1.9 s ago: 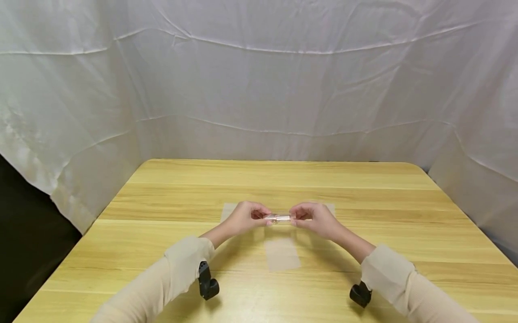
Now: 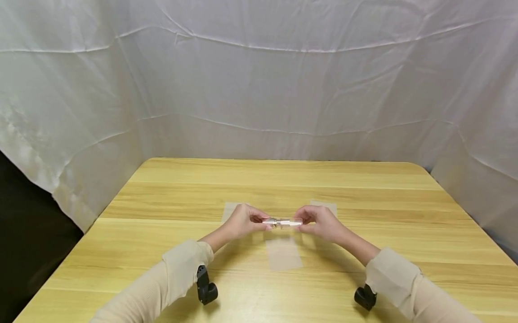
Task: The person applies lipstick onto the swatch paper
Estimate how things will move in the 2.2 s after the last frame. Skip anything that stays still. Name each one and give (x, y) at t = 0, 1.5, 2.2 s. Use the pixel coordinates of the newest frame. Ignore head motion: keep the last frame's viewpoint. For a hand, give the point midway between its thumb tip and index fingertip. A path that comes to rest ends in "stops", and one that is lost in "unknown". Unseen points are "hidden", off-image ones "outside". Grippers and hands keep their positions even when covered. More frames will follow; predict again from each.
gold lipstick tube with red tip: (274, 223) (260, 217) (255, 216)
clear lipstick cap: (292, 223) (293, 214) (290, 203)
left hand: (272, 226) (259, 221) (253, 219)
right hand: (297, 224) (296, 218) (292, 206)

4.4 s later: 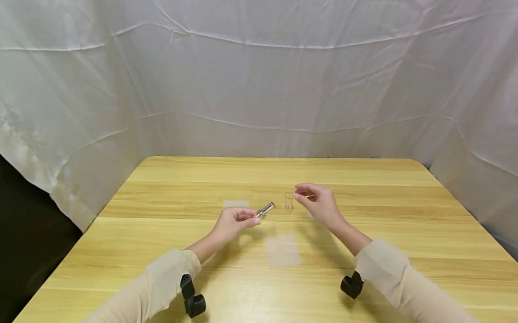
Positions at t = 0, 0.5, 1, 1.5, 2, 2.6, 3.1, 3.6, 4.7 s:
gold lipstick tube with red tip: (261, 213) (265, 211) (268, 213) (271, 215) stops
left hand: (261, 218) (265, 216) (268, 217) (271, 221) (272, 223) (274, 225) (275, 227) (275, 222) (277, 226)
right hand: (296, 191) (281, 202) (277, 205) (275, 208) stops

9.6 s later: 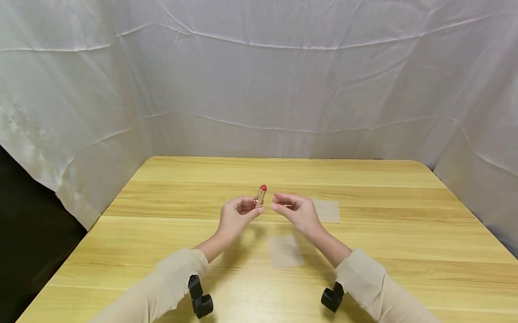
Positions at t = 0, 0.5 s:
gold lipstick tube with red tip: (259, 198) (231, 194)
left hand: (262, 206) (232, 201)
right hand: (274, 200) (261, 191)

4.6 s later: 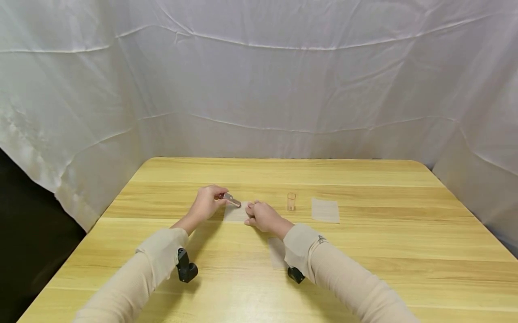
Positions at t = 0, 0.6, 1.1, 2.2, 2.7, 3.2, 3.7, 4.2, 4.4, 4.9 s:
gold lipstick tube with red tip: (229, 198) (230, 198) (230, 200) (225, 206) (223, 209) (219, 210) (218, 211) (213, 206) stops
left hand: (230, 197) (232, 198) (231, 200) (226, 205) (223, 208) (221, 211) (219, 211) (216, 207) stops

